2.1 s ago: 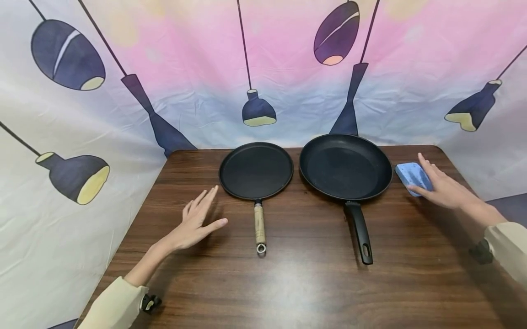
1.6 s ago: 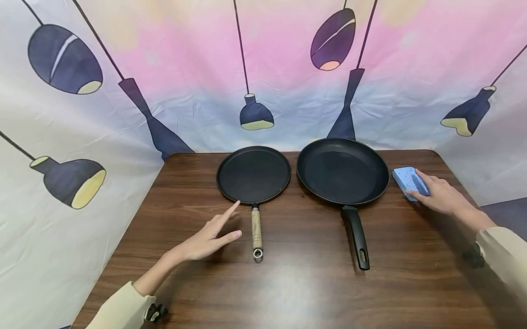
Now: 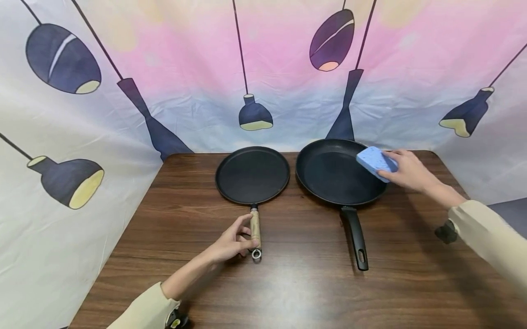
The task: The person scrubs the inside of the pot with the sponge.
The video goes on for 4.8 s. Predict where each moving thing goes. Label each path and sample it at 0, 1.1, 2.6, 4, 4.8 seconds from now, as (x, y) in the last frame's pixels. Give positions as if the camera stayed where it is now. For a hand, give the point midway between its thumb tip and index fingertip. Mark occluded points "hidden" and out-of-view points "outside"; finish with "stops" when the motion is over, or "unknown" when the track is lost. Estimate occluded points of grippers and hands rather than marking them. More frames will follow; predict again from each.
blue sponge: (377, 164) (267, 170) (232, 170) (267, 179) (251, 191)
right hand: (376, 162) (260, 171) (225, 173) (260, 184) (244, 196)

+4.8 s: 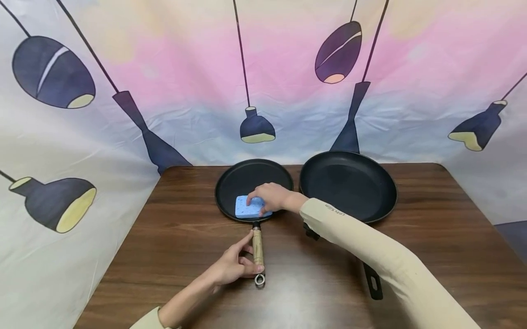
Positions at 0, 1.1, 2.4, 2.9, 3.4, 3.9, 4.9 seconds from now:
blue sponge: (253, 207) (240, 176) (269, 191) (252, 203) (233, 193) (249, 171) (261, 204)
right hand: (246, 212) (234, 178) (263, 195) (247, 208) (228, 196) (243, 172) (257, 206)

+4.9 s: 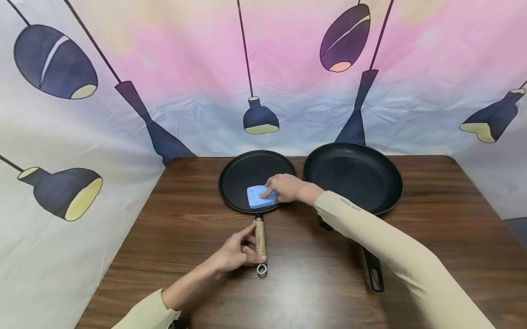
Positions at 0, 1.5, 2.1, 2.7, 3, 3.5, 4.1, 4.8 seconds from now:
blue sponge: (263, 196) (240, 172) (269, 171) (271, 187) (271, 187) (267, 190) (248, 195) (243, 166)
right hand: (260, 198) (234, 176) (264, 173) (266, 190) (267, 190) (262, 194) (242, 196) (237, 169)

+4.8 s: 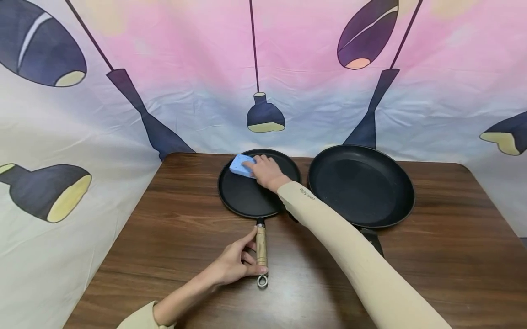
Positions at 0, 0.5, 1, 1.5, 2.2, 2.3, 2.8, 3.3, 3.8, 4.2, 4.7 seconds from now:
blue sponge: (245, 166) (267, 161) (277, 183) (254, 202) (236, 179) (238, 176) (266, 163) (279, 181) (265, 198) (247, 198) (245, 170)
right hand: (239, 169) (261, 162) (269, 186) (250, 206) (230, 181) (233, 177) (261, 164) (272, 184) (258, 203) (241, 202) (238, 172)

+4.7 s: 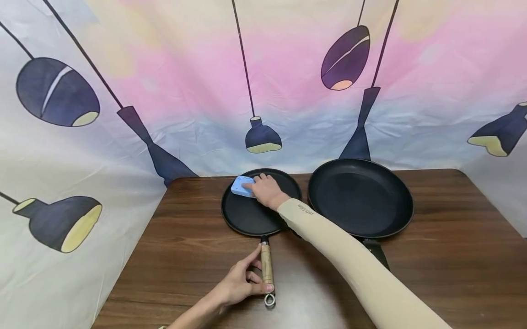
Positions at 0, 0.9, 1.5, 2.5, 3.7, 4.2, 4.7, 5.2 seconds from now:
blue sponge: (246, 187) (278, 193) (277, 198) (245, 212) (276, 194) (269, 211) (244, 211) (257, 181)
right hand: (239, 190) (270, 197) (269, 204) (239, 217) (269, 196) (262, 217) (239, 216) (252, 182)

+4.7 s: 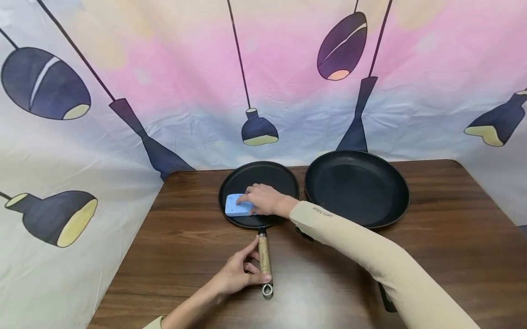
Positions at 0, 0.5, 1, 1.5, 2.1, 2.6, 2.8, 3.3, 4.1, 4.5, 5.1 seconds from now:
blue sponge: (241, 205) (254, 174) (271, 182) (273, 197) (257, 211) (237, 194) (241, 182) (264, 172) (271, 196) (260, 208) (243, 195)
right hand: (236, 209) (249, 176) (268, 186) (269, 201) (253, 214) (233, 197) (237, 185) (260, 173) (267, 202) (255, 212) (239, 196)

